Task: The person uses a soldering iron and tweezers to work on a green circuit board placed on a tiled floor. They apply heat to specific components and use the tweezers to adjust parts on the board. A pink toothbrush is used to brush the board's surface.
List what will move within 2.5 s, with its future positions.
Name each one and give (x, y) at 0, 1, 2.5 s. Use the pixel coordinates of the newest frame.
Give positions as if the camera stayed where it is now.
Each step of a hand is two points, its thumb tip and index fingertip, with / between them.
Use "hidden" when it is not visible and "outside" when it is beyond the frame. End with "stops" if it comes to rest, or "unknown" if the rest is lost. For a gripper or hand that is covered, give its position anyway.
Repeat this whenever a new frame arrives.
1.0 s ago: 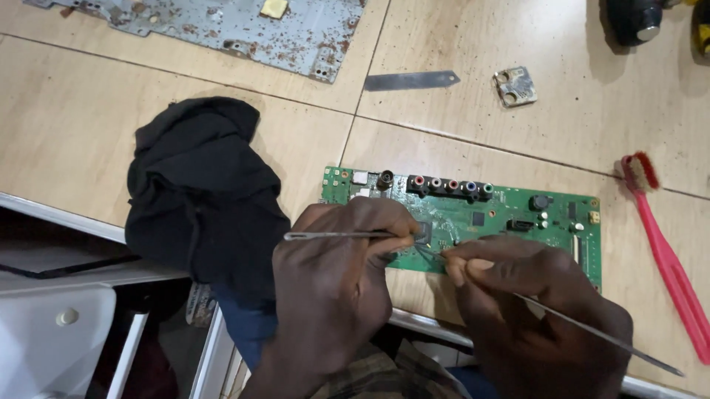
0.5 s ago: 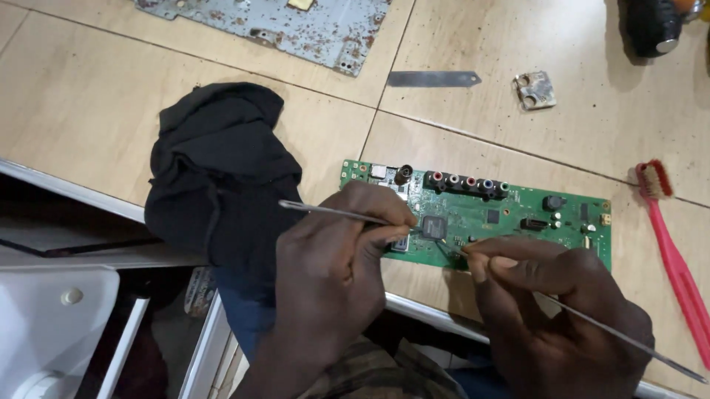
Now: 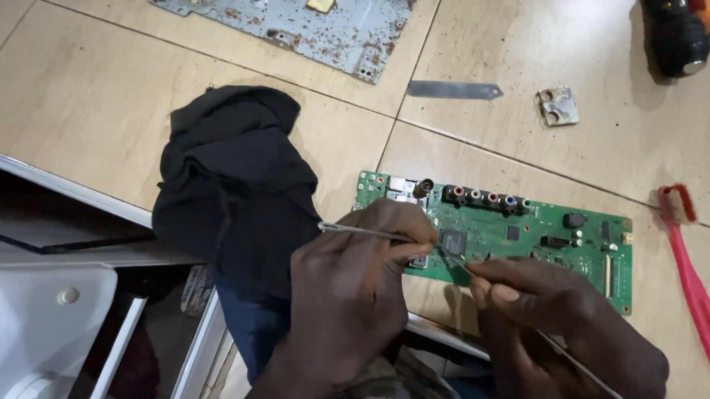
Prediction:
long metal needle tool with eye: (378, 233) (388, 250) (383, 267)
long thin metal probe: (549, 340) (481, 320) (478, 325)
green circuit board: (493, 241) (498, 228) (504, 230)
left hand: (392, 241)/(426, 242) (403, 237)/(439, 239) (430, 238)/(450, 244)
right hand: (488, 288)/(492, 297) (469, 309)/(451, 298) (451, 296)/(439, 309)

